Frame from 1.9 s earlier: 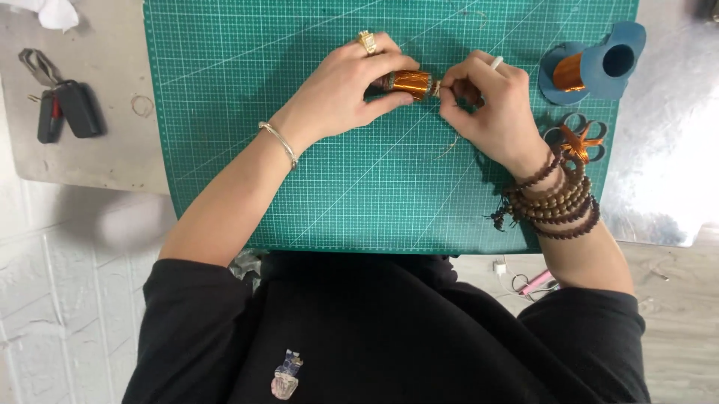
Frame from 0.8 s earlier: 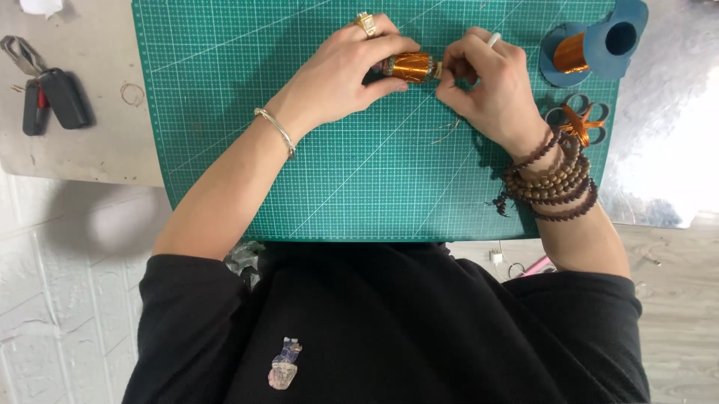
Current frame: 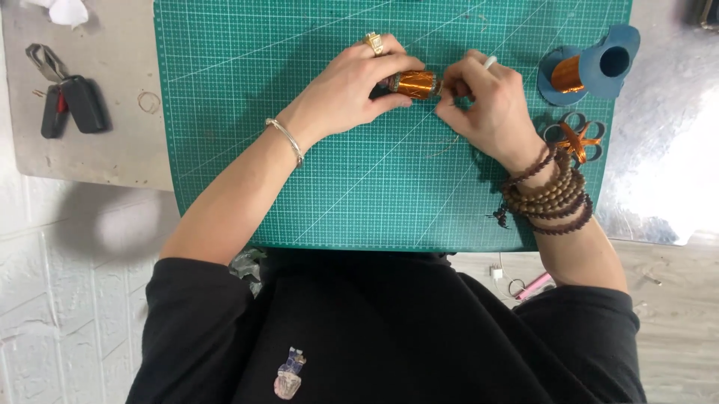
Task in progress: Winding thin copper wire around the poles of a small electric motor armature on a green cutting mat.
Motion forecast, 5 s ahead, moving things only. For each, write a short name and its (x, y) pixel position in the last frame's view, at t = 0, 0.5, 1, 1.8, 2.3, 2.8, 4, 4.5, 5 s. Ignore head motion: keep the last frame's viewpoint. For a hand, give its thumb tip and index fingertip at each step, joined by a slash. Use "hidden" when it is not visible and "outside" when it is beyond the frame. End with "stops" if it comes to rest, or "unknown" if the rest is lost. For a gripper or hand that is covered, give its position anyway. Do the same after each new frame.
thin copper wire strand: (455, 132) (455, 132) (454, 133) (463, 113) (462, 124) (459, 128) (448, 93) (447, 90) (439, 93)
right hand: (447, 89)/(449, 85) (446, 90)/(449, 85) (448, 89)/(452, 87) (470, 69)/(462, 73) (451, 89)/(458, 90) (446, 89)/(456, 95) (446, 93)/(455, 97) (445, 92)/(454, 91) (439, 96)/(441, 93)

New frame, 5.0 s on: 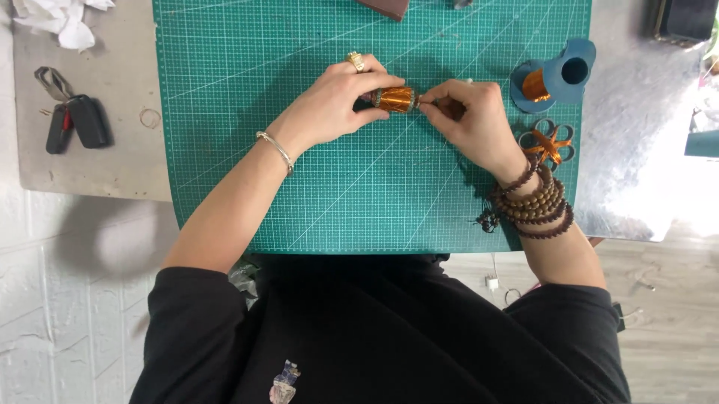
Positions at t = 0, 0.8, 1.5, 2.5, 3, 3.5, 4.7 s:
copper-wound motor armature: (397, 100) (396, 99) (397, 100) (399, 96) (362, 62) (365, 66) (372, 64)
thin copper wire strand: (421, 103) (419, 104) (420, 106) (445, 113) (505, 64) (410, 97) (413, 108)
left hand: (386, 119)/(402, 83) (387, 119)/(403, 84) (387, 120)/(402, 84) (390, 115)/(402, 82) (362, 81)/(358, 47) (405, 89)/(396, 81) (409, 103)/(409, 88)
right hand: (421, 106)/(422, 104) (420, 107)/(421, 105) (419, 107)/(420, 106) (444, 96)/(444, 100) (518, 63)/(514, 69) (414, 96)/(417, 99) (416, 107)/(414, 110)

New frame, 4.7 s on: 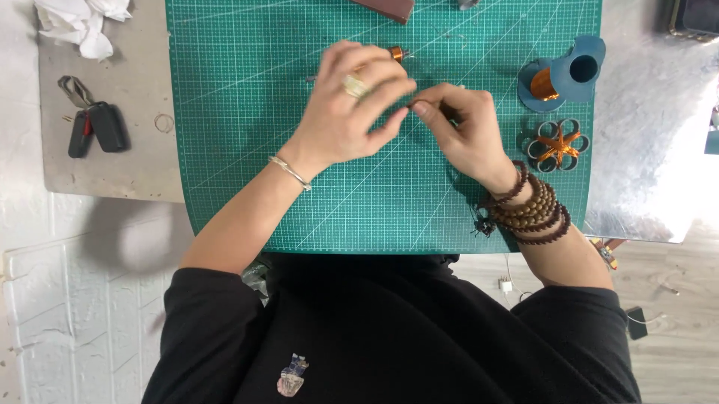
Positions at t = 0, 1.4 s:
thin copper wire strand: (411, 107) (447, 87)
left hand: (406, 101)/(405, 87) outside/(236, 7)
right hand: (415, 105)/(413, 109) (473, 76)/(459, 83)

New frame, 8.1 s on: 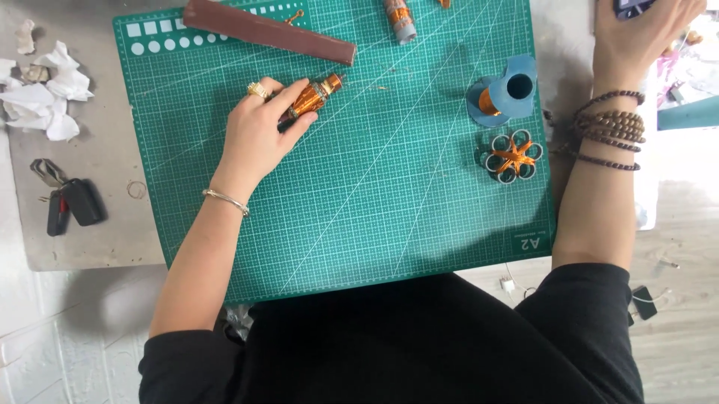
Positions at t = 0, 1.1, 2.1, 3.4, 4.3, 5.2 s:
copper-wound motor armature: (308, 101) (311, 110) (312, 121) (303, 121) (305, 116) (311, 118)
left hand: (312, 113)/(304, 80) (312, 123)/(316, 93) (312, 132)/(318, 108) (319, 114)/(316, 114) (323, 116)/(322, 113) (299, 104)/(301, 102)

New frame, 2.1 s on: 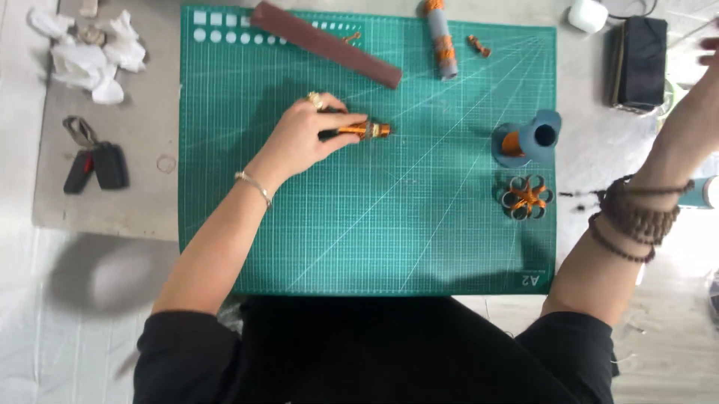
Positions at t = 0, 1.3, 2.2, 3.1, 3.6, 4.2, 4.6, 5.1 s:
thin copper wire strand: hidden (390, 123) hidden (390, 123) (393, 120) (397, 116) (394, 170) (376, 133)
left hand: (353, 140)/(363, 120) (372, 124)/(368, 124) (375, 127)/(372, 124) (356, 111)/(357, 110) (366, 124)/(364, 124) (359, 118)/(356, 119) (373, 122)/(364, 124) (360, 121)/(360, 126)
right hand: outside/(714, 30) (397, 124)/(390, 118) (380, 131)/(377, 116) (392, 121)/(390, 124) (391, 121)/(388, 125) (403, 114)/(401, 116) (381, 123)/(380, 117) (378, 131)/(379, 130)

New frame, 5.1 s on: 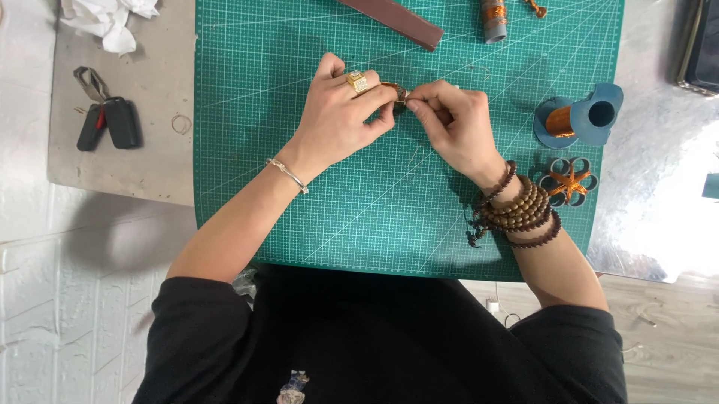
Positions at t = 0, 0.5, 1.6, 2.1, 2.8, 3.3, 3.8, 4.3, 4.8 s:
thin copper wire strand: (407, 105) (414, 120) (407, 147) (405, 151) (399, 157) (403, 159) (421, 156) (423, 144) (424, 132)
left hand: (391, 91)/(390, 96) (387, 108)/(390, 78) (384, 114)/(390, 91) (383, 115)/(390, 91) (384, 112)/(387, 91) (386, 111)/(389, 93) (396, 106)/(391, 110) (383, 101)/(377, 112) (384, 96)/(383, 97)
right hand: (410, 104)/(410, 102) (422, 95)/(423, 99) (416, 106)/(414, 103) (411, 108)/(410, 110) (407, 103)/(411, 112) (412, 103)/(414, 110) (406, 108)/(409, 116) (422, 103)/(424, 106) (421, 104)/(423, 107)

